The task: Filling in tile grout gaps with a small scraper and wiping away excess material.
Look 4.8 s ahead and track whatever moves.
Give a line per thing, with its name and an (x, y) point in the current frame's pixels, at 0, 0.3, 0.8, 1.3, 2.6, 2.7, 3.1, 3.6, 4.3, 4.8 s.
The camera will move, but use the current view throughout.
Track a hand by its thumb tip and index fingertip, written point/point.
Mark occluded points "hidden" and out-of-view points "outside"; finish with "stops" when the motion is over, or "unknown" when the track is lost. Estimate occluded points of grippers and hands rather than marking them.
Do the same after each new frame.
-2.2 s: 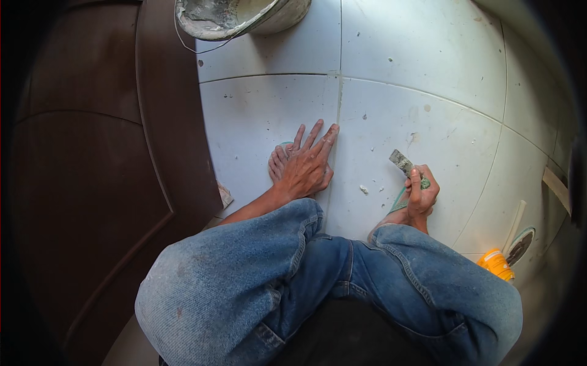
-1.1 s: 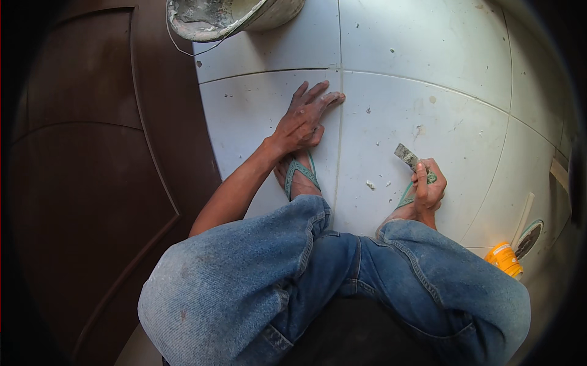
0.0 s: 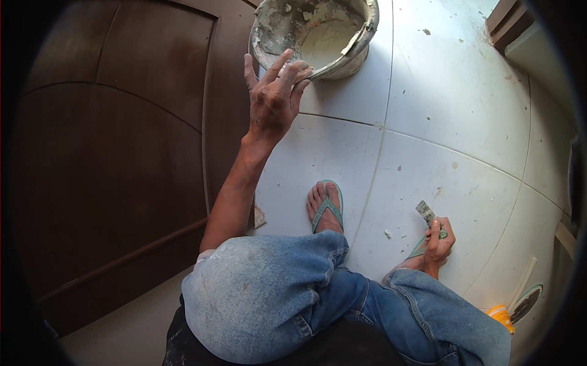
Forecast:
small scraper with green handle: (430, 218) (430, 219) (430, 218) (430, 218) (429, 218) (428, 217) (433, 218) (442, 163) (428, 159) (432, 155)
left hand: (308, 83)/(309, 68) (313, 94)/(304, 82) (363, 166)/(368, 155) (353, 195)/(361, 182) (336, 96)/(332, 76) (325, 86)/(322, 61) (312, 84)/(311, 70) (288, 138)/(295, 122) (355, 219)/(359, 209) (350, 227)/(352, 225)
right hand: (437, 219)/(431, 225) (436, 221)/(431, 226) (436, 219)/(430, 225) (435, 220)/(431, 224) (437, 221)/(431, 227) (436, 220)/(430, 225) (439, 219)/(433, 226) (450, 160)/(443, 165) (431, 157)/(430, 163) (434, 154)/(432, 158)

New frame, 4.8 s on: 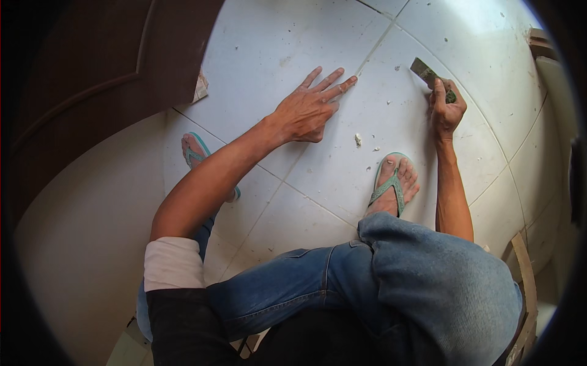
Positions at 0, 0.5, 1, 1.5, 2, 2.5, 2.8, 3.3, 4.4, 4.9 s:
left hand: (311, 120)/(314, 119) (302, 139)/(305, 140) (289, 161)/(292, 160) (275, 184)/(273, 186) (257, 200)/(263, 192) (313, 122)/(317, 118) (307, 138)/(308, 136) (277, 185)/(278, 185) (327, 135)/(320, 133) (326, 129)/(327, 118)

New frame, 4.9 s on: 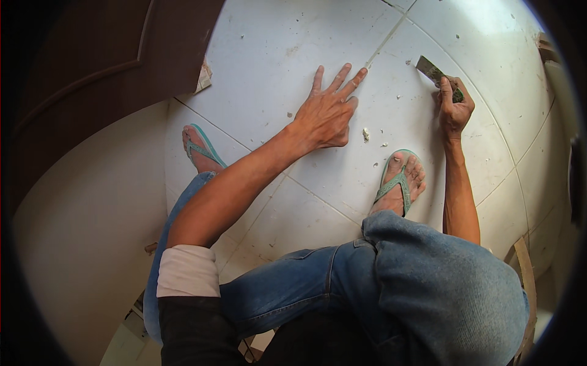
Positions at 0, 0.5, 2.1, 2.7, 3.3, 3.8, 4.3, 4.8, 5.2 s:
left hand: (335, 124)/(335, 112) (344, 104)/(346, 95) (339, 111)/(351, 89) (288, 176)/(298, 164) (272, 197)/(280, 188) (272, 205)/(277, 195) (275, 210)/(279, 200) (393, 65)/(398, 41) (384, 76)/(394, 52)

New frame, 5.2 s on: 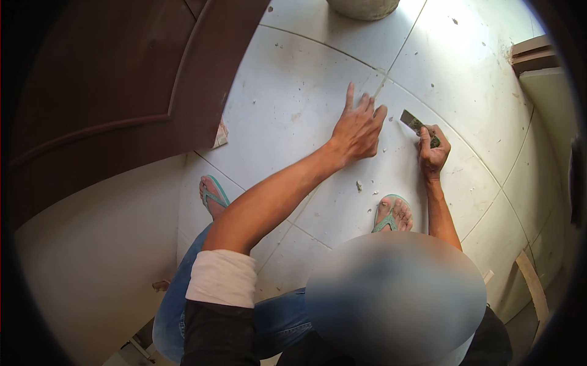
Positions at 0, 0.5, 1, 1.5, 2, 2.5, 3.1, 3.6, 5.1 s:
small scraper with green handle: (419, 127) (414, 129) (416, 129) (422, 135) (436, 152) (432, 150) (428, 147) (427, 144) (544, 205)
grout-stained bucket: (363, 5) (363, 5) (363, 5) (363, 5) (363, 5) (363, 5) (363, 5) (363, 5) (495, 42)
left hand: (367, 132)/(374, 109) (366, 133)/(379, 102) (367, 107)/(367, 73) (378, 112)/(378, 84) (397, 115)/(401, 86) (352, 109)/(371, 86) (333, 127)/(343, 120) (285, 53)/(298, 20) (448, 13)/(446, 10)
right hand: (421, 128)/(420, 132) (417, 129)/(416, 134) (419, 129)/(417, 133) (428, 136)/(422, 140) (441, 153)/(435, 157) (438, 152)/(432, 157) (432, 149)/(427, 153) (432, 147)/(427, 149) (550, 208)/(542, 207)

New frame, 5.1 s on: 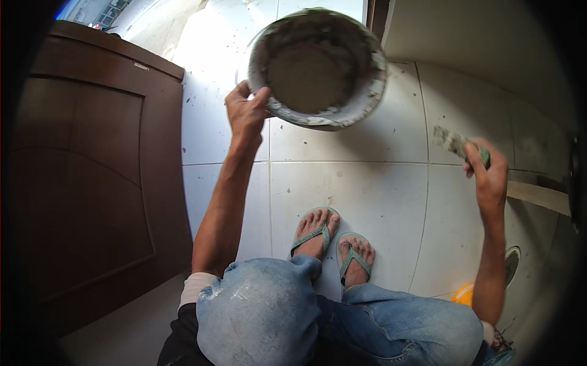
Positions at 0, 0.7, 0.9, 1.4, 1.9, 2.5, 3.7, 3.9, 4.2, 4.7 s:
small scraper with green handle: (460, 146) hidden hidden hidden hidden hidden (443, 194) (437, 191) (441, 189) (440, 184)
grout-stained bucket: (317, 70) (404, 111) (408, 112) (410, 115) (412, 115) (413, 117) (392, 126) stops
left hand: (269, 89)/(269, 85) (365, 107)/(365, 86) (373, 109)/(371, 85) (377, 112)/(373, 89) (377, 111)/(374, 86) (378, 112)/(376, 85) (349, 174)/(345, 177) (352, 205)/(348, 204) (353, 211)/(348, 205) (349, 219)/(348, 210)
right hand: (468, 143)/(462, 149) (403, 99)/(401, 96) (406, 102)/(406, 94) (414, 99)/(413, 88) (419, 96)/(419, 91) (415, 96)/(416, 88) (446, 206)/(443, 193) (445, 200)/(442, 191) (444, 204)/(441, 192) (445, 192)/(440, 182)

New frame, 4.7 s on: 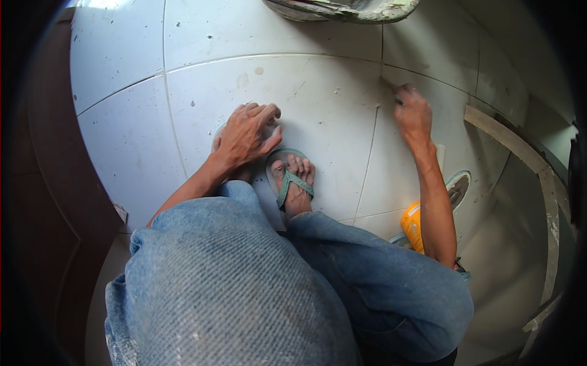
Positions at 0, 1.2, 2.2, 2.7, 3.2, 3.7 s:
small scraper with green handle: (394, 91) (379, 118) (395, 101) (352, 132) (379, 146) (382, 138)
left hand: (276, 129)/(272, 118) (273, 124)/(278, 114) (273, 116)/(278, 100) (259, 117)/(276, 105) (272, 119)/(277, 103) (274, 118)/(277, 103)
right hand: (400, 101)/(394, 88) (387, 119)/(380, 105) (398, 114)/(394, 96) (359, 140)/(357, 126) (388, 149)/(379, 133) (394, 141)/(381, 124)

